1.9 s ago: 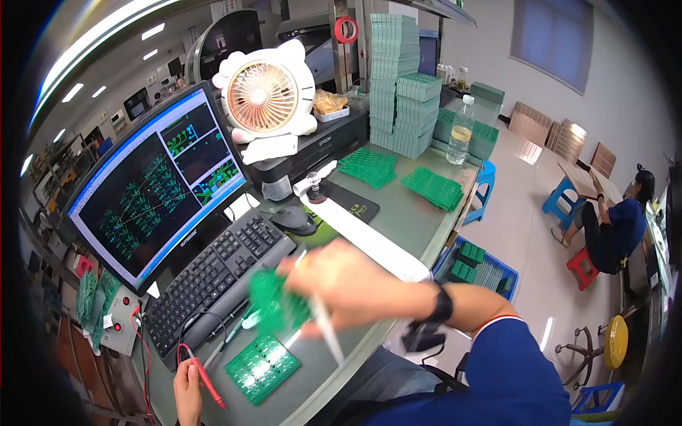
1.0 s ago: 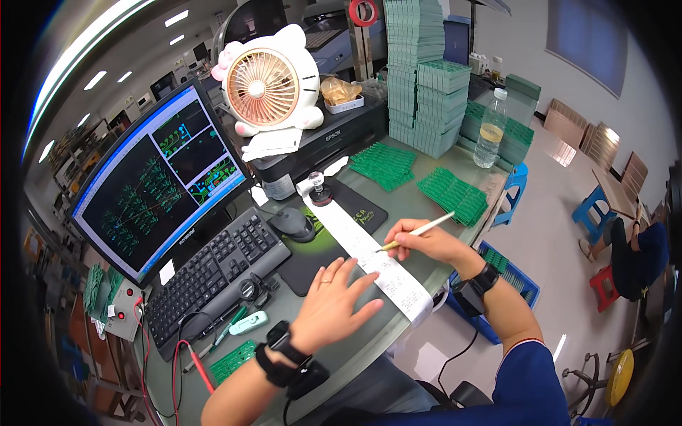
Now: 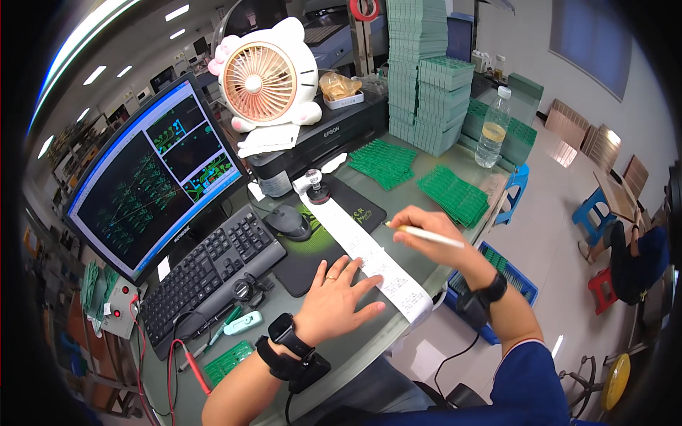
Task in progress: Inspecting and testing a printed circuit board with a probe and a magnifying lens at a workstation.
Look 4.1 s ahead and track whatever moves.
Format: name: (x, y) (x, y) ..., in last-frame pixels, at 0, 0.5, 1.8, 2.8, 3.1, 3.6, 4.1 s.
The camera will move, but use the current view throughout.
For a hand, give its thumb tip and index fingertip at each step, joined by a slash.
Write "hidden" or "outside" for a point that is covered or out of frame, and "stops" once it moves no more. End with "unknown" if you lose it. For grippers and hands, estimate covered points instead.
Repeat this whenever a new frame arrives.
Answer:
white pen-shaped tool with yellowish tip: (425, 234) (315, 352) (222, 346) (118, 180) (166, 160) (280, 133) (272, 119)
left hand: (380, 306)/(377, 277) (307, 340)/(326, 345) (208, 347)/(223, 347) (116, 183)/(136, 181) (193, 118)/(215, 118) (278, 130)/(302, 132) (270, 113)/(292, 116)
right hand: (398, 239)/(397, 232) (332, 336)/(299, 320) (224, 323)/(220, 318) unknown

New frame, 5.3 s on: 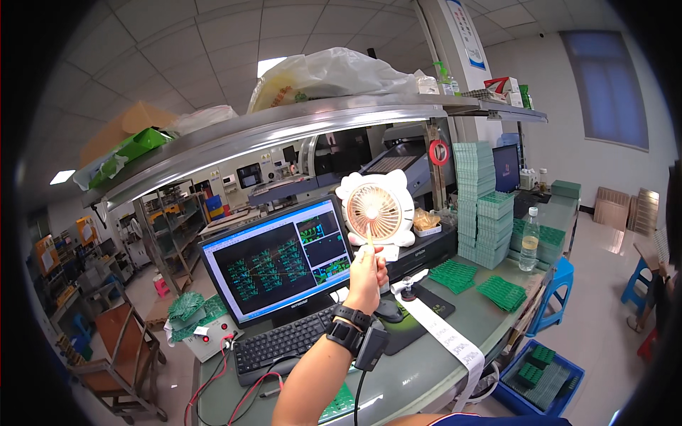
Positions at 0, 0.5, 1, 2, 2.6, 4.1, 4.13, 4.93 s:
white pen-shaped tool with yellowish tip: (372, 248) (371, 246) (375, 257) (370, 262) (393, 266) (347, 359) (346, 359) (333, 362)
left hand: (369, 246)/(381, 248) (371, 246)/(381, 247) (373, 252)/(384, 254) (369, 260)/(379, 262) (393, 260)/(403, 262) (348, 366)/(357, 358) (347, 365)/(355, 357) (331, 360)/(340, 358)

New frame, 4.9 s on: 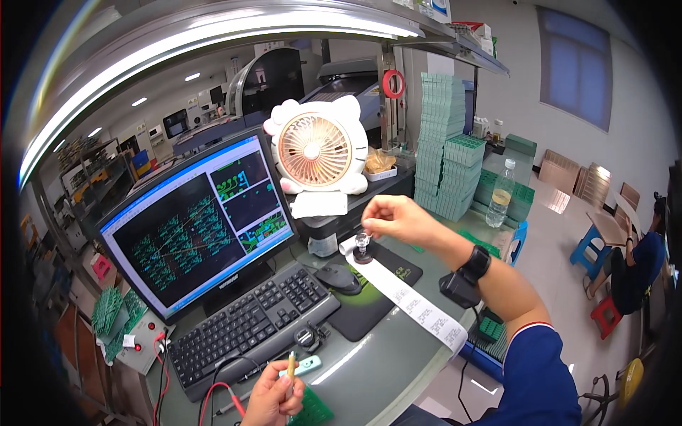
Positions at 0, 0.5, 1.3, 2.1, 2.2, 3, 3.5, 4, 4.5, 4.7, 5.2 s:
white pen-shaped tool with yellowish tip: (290, 376) (284, 365) hidden (292, 362) (291, 363) (293, 368) (289, 379) (256, 411) stops
left hand: (288, 375)/(298, 367) (283, 371)/(290, 363) (286, 372)/(293, 368) (288, 375)/(295, 368) (288, 375)/(295, 368) (291, 374)/(296, 367) (286, 375)/(297, 371) (261, 413)/(259, 402) (260, 414)/(256, 403) (261, 414)/(261, 403) (263, 414)/(263, 404)
right hand: (366, 225)/(367, 226) (415, 125)/(415, 125) (372, 176)/(380, 170) (380, 171)/(381, 166) (380, 170)/(382, 165) (389, 158)/(390, 158) (387, 241)/(381, 241) (277, 392)/(269, 375) (272, 392)/(265, 374) (273, 392)/(266, 376) (277, 393)/(269, 379)

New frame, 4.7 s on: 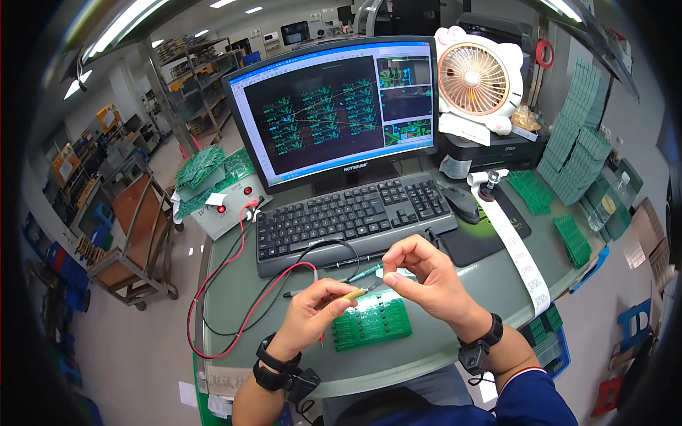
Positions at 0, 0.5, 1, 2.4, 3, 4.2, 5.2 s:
white pen-shaped tool with yellowish tip: (345, 298) (347, 300) (350, 298) (351, 303) (346, 299) (366, 294) (425, 250)
red and black test probes with leads: (321, 334) (321, 334) (321, 334) (321, 334) (321, 334) (321, 334) (308, 295)
left hand: (350, 304)/(354, 293) (351, 306)/(355, 294) (355, 303)/(358, 293) (345, 297)/(356, 309) (338, 298)/(352, 312) (363, 293)/(369, 313) (309, 295)/(298, 285)
right hand: (387, 281)/(386, 261) (388, 283)/(387, 265) (367, 301)/(368, 280) (376, 269)/(378, 270) (368, 275)/(358, 275) (370, 297)/(351, 275) (399, 241)/(400, 240)

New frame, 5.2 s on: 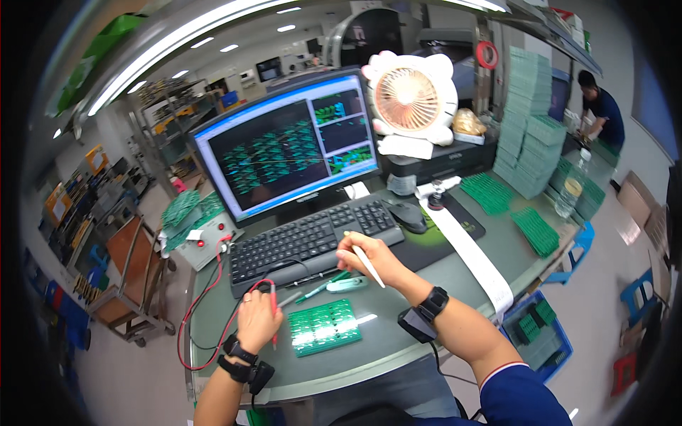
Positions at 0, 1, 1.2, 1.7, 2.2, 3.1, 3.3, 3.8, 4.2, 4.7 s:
white pen-shaped tool with yellowish tip: (365, 261) (353, 288) (354, 285) (395, 201) (384, 209) (385, 206) (387, 201) (330, 250) stops
red and black test probes with leads: (274, 310) (135, 322) (226, 298) (283, 310) (284, 306) (279, 305) (285, 308) stops
left hand: (278, 311)/(267, 303) (137, 298)/(143, 299) (209, 277)/(242, 277) (309, 314)/(321, 307) (309, 303)/(315, 301) (299, 300)/(307, 302) (308, 306)/(314, 304) (305, 310)/(306, 306) stops
right hand: (339, 254)/(342, 254) (327, 281)/(332, 276) (326, 278)/(330, 276) (371, 190)/(369, 196) (368, 204)/(373, 206) (371, 195)/(375, 197) (376, 195)/(379, 190) (319, 245)/(320, 238) (318, 249)/(319, 242) (318, 251)/(320, 243)

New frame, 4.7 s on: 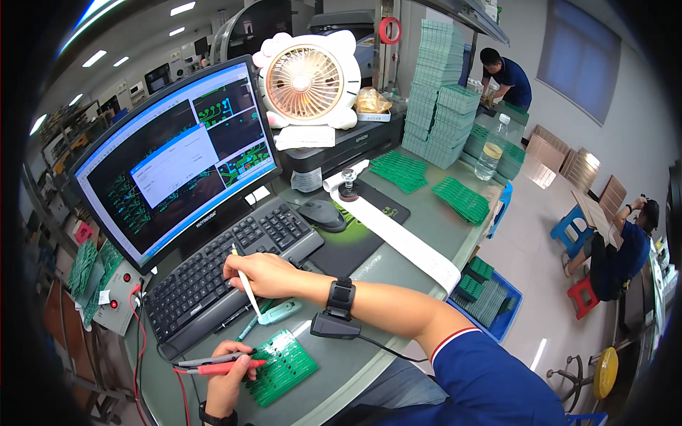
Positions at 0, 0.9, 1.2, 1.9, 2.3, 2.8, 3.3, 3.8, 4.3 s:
white pen-shaped tool with yellowish tip: (247, 284) (287, 218) (298, 214) (296, 209) (289, 208) (250, 272) (246, 278) stops
left hand: (246, 357)/(246, 352) (255, 355)/(258, 349) (255, 355)/(258, 349) (258, 354)/(261, 348) (258, 355)/(262, 348) (252, 358)/(253, 354) (246, 357)/(246, 354) stops
right hand: (234, 284)/(233, 274) (270, 214)/(276, 213) (281, 210)/(286, 211) (283, 204)/(287, 205) (275, 207)/(275, 195) (241, 271)/(236, 257) (238, 274)/(233, 260) (242, 274)/(235, 265) (238, 279)/(236, 267)

